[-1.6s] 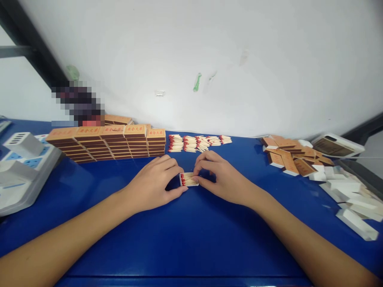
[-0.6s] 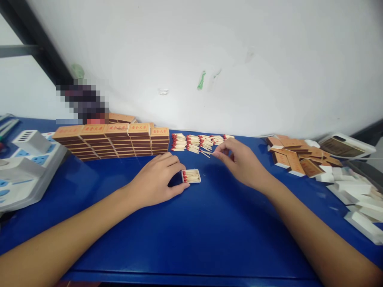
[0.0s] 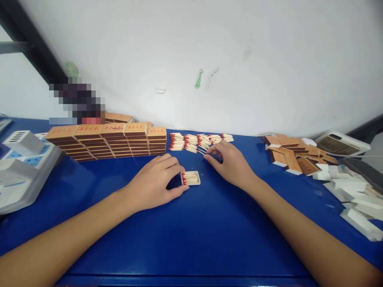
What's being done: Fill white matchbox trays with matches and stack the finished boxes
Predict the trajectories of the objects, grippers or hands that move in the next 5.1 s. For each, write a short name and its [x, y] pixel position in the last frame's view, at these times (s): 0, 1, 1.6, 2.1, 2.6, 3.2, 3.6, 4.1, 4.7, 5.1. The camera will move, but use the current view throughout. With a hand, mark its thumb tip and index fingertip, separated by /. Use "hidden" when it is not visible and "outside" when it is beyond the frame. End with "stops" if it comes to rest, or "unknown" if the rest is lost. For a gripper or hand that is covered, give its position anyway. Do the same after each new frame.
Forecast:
white matchbox tray: [190, 178] [190, 178] [189, 177] [190, 177] [190, 178] [197, 186] [194, 183] [192, 180] [188, 175] [189, 177]
small bunch of red-tipped matches: [203, 150] [204, 149] [189, 173] [190, 175] hidden hidden hidden hidden hidden hidden
red-tipped match: hidden [189, 152] [189, 152] [189, 152] [189, 152] [190, 155] [191, 154] [188, 160] [188, 172] [188, 174]
left hand: [188, 186]/[185, 174] [187, 185]/[185, 175] [186, 184]/[184, 173] [187, 185]/[184, 174] [187, 186]/[185, 174] [193, 193]/[191, 181] [190, 190]/[188, 179] [189, 187]/[187, 178] [187, 182]/[183, 173] [187, 184]/[183, 175]
right hand: [207, 156]/[208, 156] [207, 152]/[209, 156] [195, 170]/[196, 175] [195, 171]/[195, 174] [193, 159]/[194, 158] [192, 157]/[193, 160] [196, 156]/[195, 158] [194, 158]/[195, 161] [193, 175]/[194, 177] [193, 174]/[192, 177]

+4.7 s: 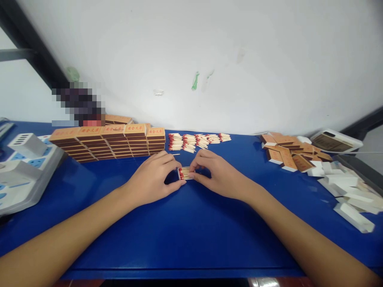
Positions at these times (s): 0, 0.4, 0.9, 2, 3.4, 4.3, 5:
white matchbox tray: [187, 174] [187, 175] [188, 175] [187, 176] [190, 178] [191, 178] [193, 182]
left hand: [185, 180]/[182, 171] [185, 182]/[182, 174] [185, 183]/[181, 175] [185, 184]/[181, 175] [187, 185]/[184, 177] [188, 185]/[186, 176] [187, 189]/[187, 178]
right hand: [191, 173]/[192, 175] [191, 172]/[191, 175] [190, 173]/[191, 176] [189, 170]/[193, 173] [294, 130]/[296, 134] [267, 143]/[282, 150] [161, 128]/[160, 126]

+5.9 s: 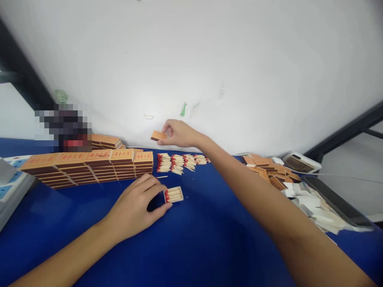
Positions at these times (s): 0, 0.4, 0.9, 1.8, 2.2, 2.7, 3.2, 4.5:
white matchbox tray: [174, 195] [173, 188] [174, 192] [174, 198] [172, 216] hidden hidden hidden
orange matchbox sleeve: [159, 136] [196, 186] [192, 191] [188, 200] [185, 208] [176, 215] [174, 185] [140, 153]
left hand: [168, 201]/[167, 193] [169, 196]/[167, 187] [169, 200]/[169, 189] [174, 213]/[174, 194] [177, 234]/[178, 197] [179, 238]/[175, 192] [167, 191]/[170, 169] [147, 165]/[146, 147]
right hand: [159, 144]/[164, 134] [198, 193]/[197, 182] [195, 198]/[192, 187] [190, 209]/[186, 191] [187, 217]/[179, 196] [185, 227]/[173, 190] [193, 204]/[187, 174] [192, 204]/[185, 195]

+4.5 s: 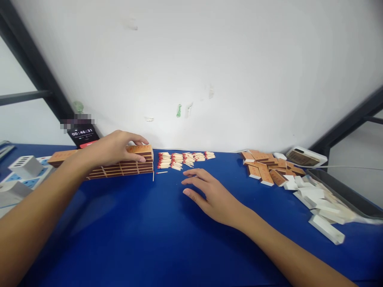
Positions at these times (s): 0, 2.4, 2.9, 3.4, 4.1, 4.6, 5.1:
stack of orange matchbox sleeves: hidden hidden hidden [139, 127] [220, 150] [226, 164] [222, 166]
right hand: [186, 192]/[181, 185] [189, 191]/[186, 195] [190, 191]/[187, 195] [190, 191]/[188, 196] [218, 161]/[225, 159] [234, 176]/[239, 171] [230, 179]/[232, 169]

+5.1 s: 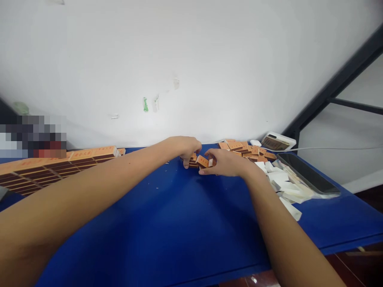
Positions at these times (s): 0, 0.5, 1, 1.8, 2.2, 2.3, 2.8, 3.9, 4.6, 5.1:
short stack of orange matchbox sleeves: [203, 161] [208, 165] [207, 165] [210, 165] [210, 162] [210, 163] [209, 162] stops
orange matchbox sleeve: hidden [223, 177] [220, 174] [210, 162] [210, 160] [210, 161] [209, 158] stops
left hand: [186, 171]/[198, 157] [186, 170]/[197, 156] [188, 172]/[200, 156] [191, 171]/[197, 159] [193, 170]/[200, 161] [193, 170]/[199, 160] [191, 172]/[196, 160] [194, 168]/[189, 159] [196, 167]/[195, 155] [130, 143]/[130, 135]
right hand: [202, 173]/[206, 162] [211, 171]/[213, 165] [226, 183]/[222, 170] [213, 173]/[208, 162] [208, 171]/[205, 160] [210, 172]/[208, 161] [210, 168]/[207, 161] [206, 167]/[207, 162] [200, 165]/[205, 159] [200, 162]/[205, 156]

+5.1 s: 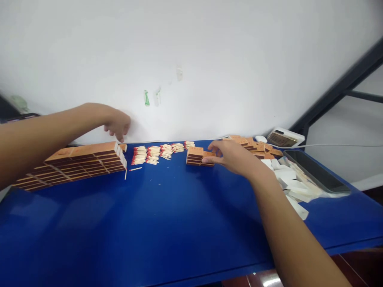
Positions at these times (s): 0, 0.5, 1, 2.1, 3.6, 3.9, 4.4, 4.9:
stack of orange matchbox sleeves: [194, 156] [194, 156] [194, 156] [196, 158] [207, 139] stops
short stack of orange matchbox sleeves: [209, 159] [208, 160] [208, 160] [208, 160] [214, 141] stops
orange matchbox sleeve: [123, 147] [123, 143] [122, 139] [213, 152] [213, 135] [216, 134] stops
right hand: [203, 158]/[208, 153] [205, 156]/[211, 153] [207, 155]/[213, 152] [217, 158]/[214, 148] [214, 147]/[208, 138] [218, 145]/[215, 137] [217, 145]/[213, 137] [219, 143]/[216, 131]

